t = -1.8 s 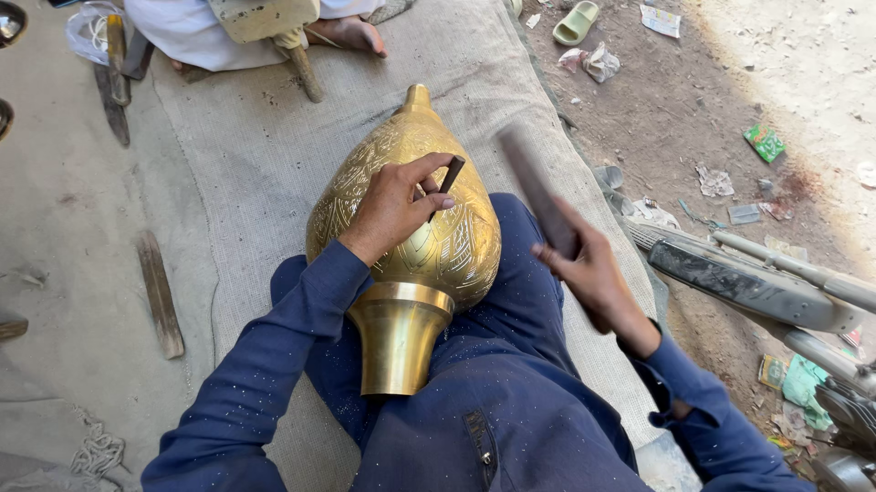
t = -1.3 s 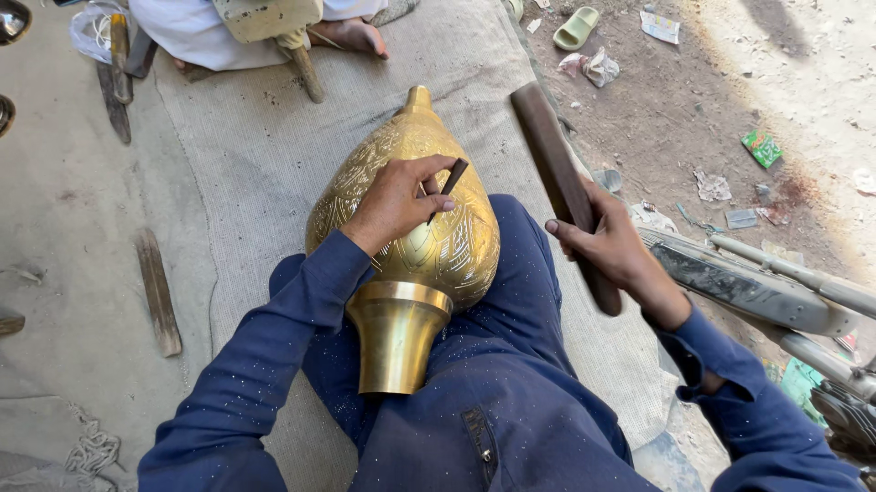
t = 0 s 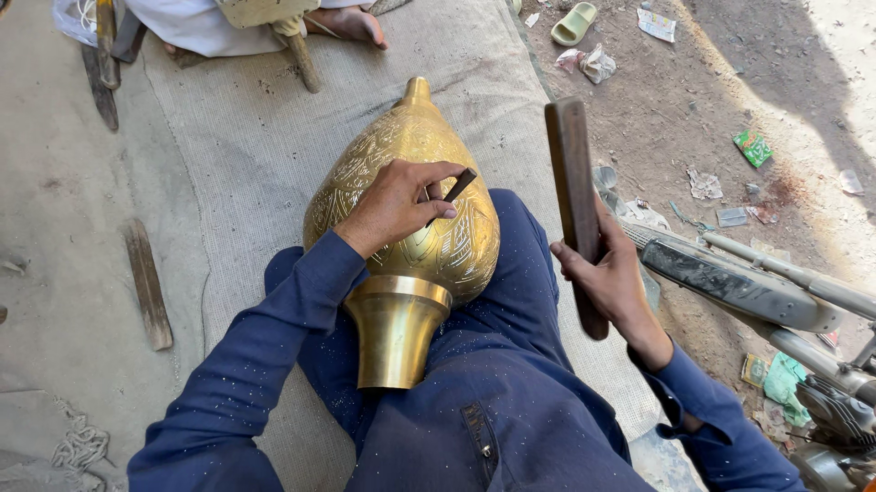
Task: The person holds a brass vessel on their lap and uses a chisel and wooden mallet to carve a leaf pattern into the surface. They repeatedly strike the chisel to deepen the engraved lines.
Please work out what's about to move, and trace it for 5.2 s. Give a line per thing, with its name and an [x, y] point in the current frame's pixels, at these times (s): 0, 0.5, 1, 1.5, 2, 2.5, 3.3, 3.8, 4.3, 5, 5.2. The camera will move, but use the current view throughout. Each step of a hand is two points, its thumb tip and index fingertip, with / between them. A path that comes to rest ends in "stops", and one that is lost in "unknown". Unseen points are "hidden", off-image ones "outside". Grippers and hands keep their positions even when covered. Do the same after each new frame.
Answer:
small dark metal chisel: [452, 194] [454, 198] [454, 204] [455, 208] [424, 177] [411, 173] [410, 180] [409, 183] [408, 187] [406, 196] [408, 198]
flat wooden mallet stick: [579, 219] [552, 236] [559, 242] [561, 246] [554, 269] [542, 149] [537, 141] [511, 115] [493, 125] [487, 136] [497, 146]
left hand: [454, 216]/[465, 172] [455, 220]/[467, 175] [454, 227]/[470, 183] [452, 232]/[470, 188] [431, 197]/[437, 153] [424, 185]/[413, 143] [424, 192]/[411, 153] [423, 196]/[403, 158] [425, 199]/[406, 162] [425, 209]/[401, 171] [423, 208]/[401, 171]
right hand: [553, 255]/[576, 189] [545, 266]/[574, 204] [539, 277]/[564, 217] [540, 284]/[572, 222] [537, 295]/[555, 239] [521, 197]/[527, 121] [509, 172]/[486, 103] [501, 164]/[482, 86] [491, 177]/[463, 101] [491, 189]/[464, 115] [496, 192]/[471, 120]

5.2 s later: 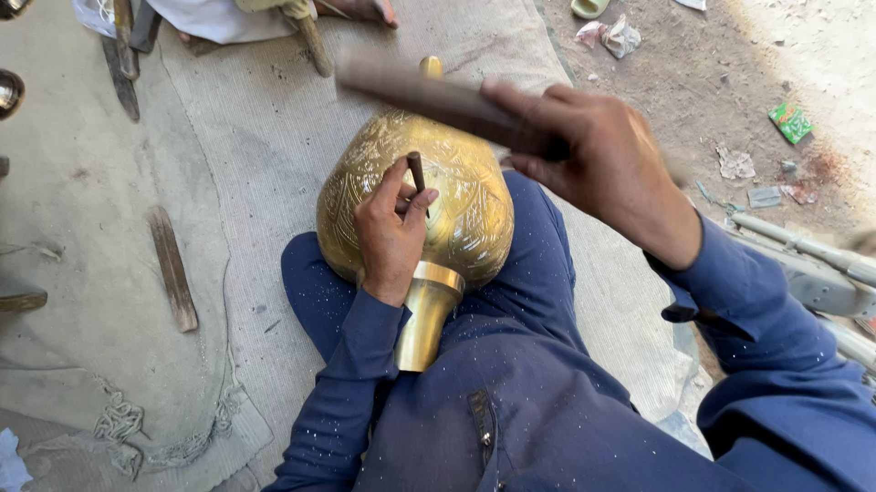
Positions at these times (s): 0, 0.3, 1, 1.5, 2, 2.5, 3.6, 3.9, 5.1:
small dark metal chisel: [420, 182] [419, 183] [408, 162] [452, 164] [466, 179] [453, 163] [466, 181] [461, 169] [401, 158]
flat wooden mallet stick: [509, 126] [524, 152] [511, 96] [577, 182] [571, 240] [590, 167] [585, 227] [592, 213] [537, 74]
left hand: [435, 192]/[413, 154] [435, 198]/[412, 162] [428, 171]/[392, 134] [452, 184]/[461, 138] [462, 197]/[488, 164] [455, 181]/[461, 140] [461, 199]/[486, 169] [459, 191]/[476, 154] [423, 164]/[390, 135]
right hand: [509, 175]/[482, 99] [519, 193]/[501, 113] [516, 132]/[489, 53] [566, 215]/[569, 146] [548, 260]/[583, 207] [563, 206]/[588, 138] [550, 256]/[583, 213] [555, 240]/[583, 190] [513, 100]/[462, 28]

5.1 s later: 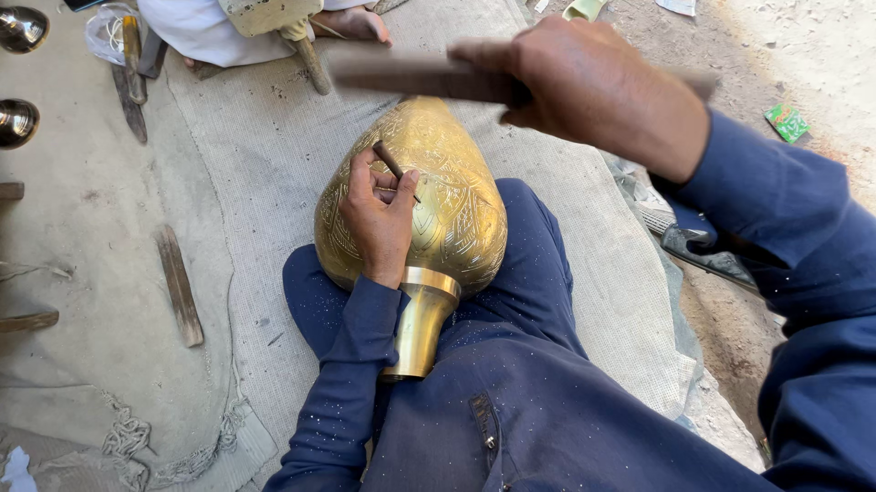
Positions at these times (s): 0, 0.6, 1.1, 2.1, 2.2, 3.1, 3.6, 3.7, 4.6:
small dark metal chisel: [396, 169] [416, 169] [411, 175] [424, 168] [430, 168] [461, 184] [463, 182] [466, 185] [423, 158]
flat wooden mallet stick: [520, 85] [570, 96] [550, 101] [585, 116] [566, 108] [590, 209] [547, 276] [567, 263] [557, 209]
left hand: [417, 175]/[384, 148] [431, 181]/[415, 144] [428, 182]/[405, 150] [438, 177]/[419, 137] [443, 181]/[428, 138] [459, 204]/[477, 160] [461, 201]/[486, 163] [460, 201]/[486, 166] [437, 173]/[430, 128]
right hand: [499, 110]/[446, 44] [545, 132]/[516, 60] [522, 137]/[478, 76] [539, 144]/[496, 80] [555, 151]/[525, 80] [560, 246]/[591, 181] [522, 296]/[558, 244] [533, 275]/[573, 229] [537, 240]/[556, 174]

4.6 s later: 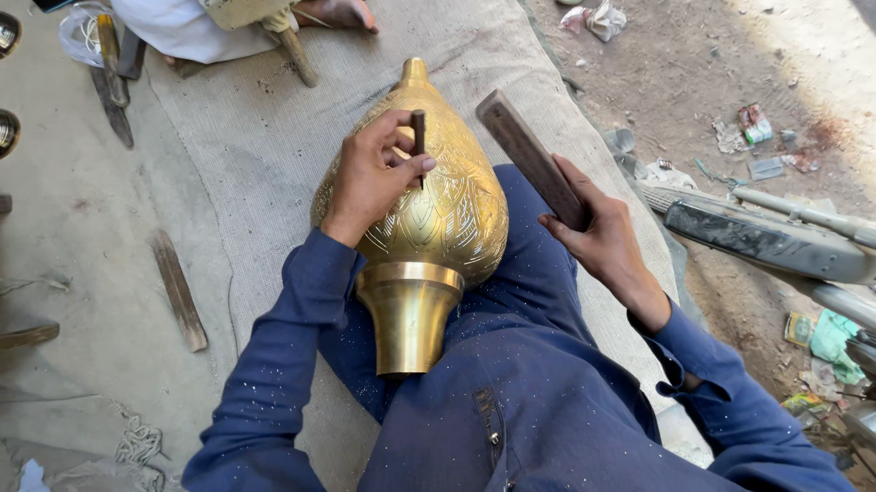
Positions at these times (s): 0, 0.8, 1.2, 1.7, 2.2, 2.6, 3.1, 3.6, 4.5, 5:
small dark metal chisel: [419, 148] [425, 168] [415, 168] [407, 171] [417, 167] [439, 171] [436, 169] [443, 175] stops
flat wooden mallet stick: [558, 193] [576, 134] [572, 119] [572, 106] [576, 110] [584, 152] [569, 232] [570, 196] [568, 244] [561, 207]
left hand: [433, 162]/[424, 117] [439, 179]/[428, 141] [430, 178]/[410, 139] [425, 177]/[396, 146] [434, 176]/[410, 136] [449, 189]/[444, 142] [442, 187]/[443, 140] [447, 195]/[453, 150] [447, 196]/[466, 157] [444, 194]/[461, 153]
right hand: [539, 226]/[556, 156] [546, 166]/[513, 101] [537, 147]/[497, 79] [539, 147]/[493, 86] [540, 137]/[509, 54] [566, 201]/[572, 119] [548, 258]/[568, 190] [547, 228]/[558, 159] [541, 270]/[572, 212] [539, 234]/[560, 168]

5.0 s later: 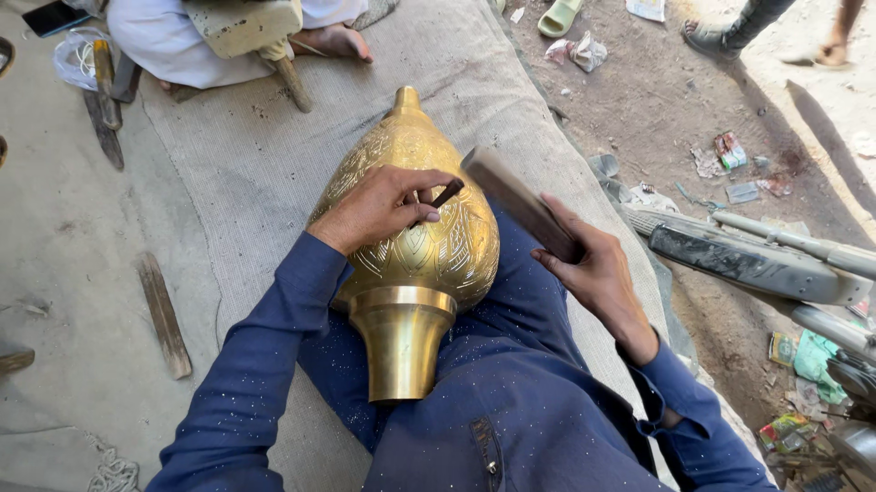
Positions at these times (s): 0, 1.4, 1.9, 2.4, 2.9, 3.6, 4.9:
small dark metal chisel: [438, 201] [426, 198] [402, 202] [395, 204] [415, 199] [447, 220] [443, 180]
flat wooden mallet stick: [550, 231] [551, 193] [559, 170] [566, 157] [550, 143] [556, 272] [549, 208]
left hand: [436, 217]/[454, 178] [432, 214]/[434, 171] [416, 210]/[395, 171] [415, 213]/[389, 179] [428, 212]/[413, 169] [447, 232]/[463, 193] [445, 198]/[451, 155]
right hand: [530, 257]/[549, 193] [536, 230]/[552, 157] [528, 187]/[489, 135] [528, 189]/[486, 128] [529, 187]/[520, 113] [547, 290]/[580, 231] [535, 229]/[552, 169]

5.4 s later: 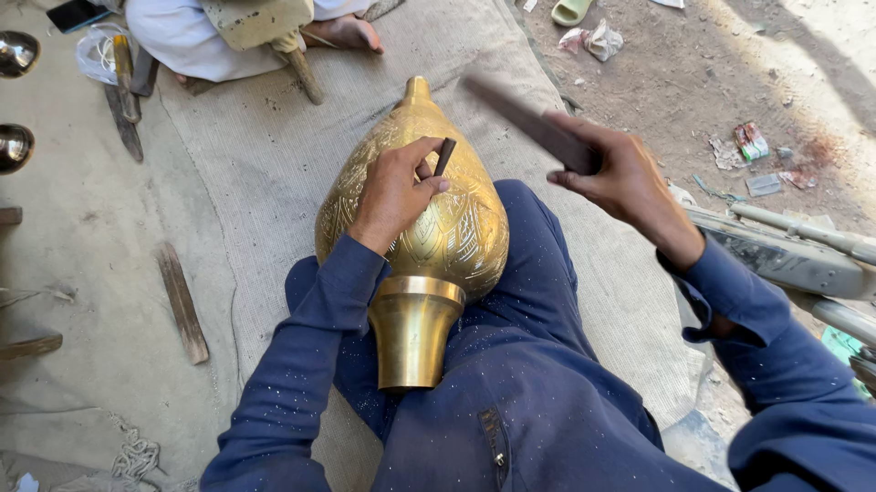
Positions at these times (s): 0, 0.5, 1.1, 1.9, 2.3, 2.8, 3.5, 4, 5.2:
small dark metal chisel: [439, 168] [406, 167] [408, 165] [433, 176] [444, 172] [447, 170] [410, 168] [413, 166] [456, 167]
flat wooden mallet stick: [568, 148] [571, 151] [551, 95] [561, 128] [570, 201] [576, 182] [535, 100] [532, 97] [563, 215]
left hand: [448, 184]/[444, 142] [424, 176]/[400, 143] [424, 175]/[400, 136] [441, 188]/[433, 144] [445, 188]/[456, 144] [451, 186]/[459, 141] [423, 181]/[407, 146] [428, 175]/[397, 136] [455, 184]/[473, 143]
right hand: [548, 186]/[548, 124] [551, 180]/[529, 118] [507, 116]/[465, 49] [544, 175]/[540, 102] [539, 230]/[568, 170] [548, 212]/[568, 150] [522, 139]/[497, 69] [513, 127]/[482, 54] [547, 235]/[577, 179]

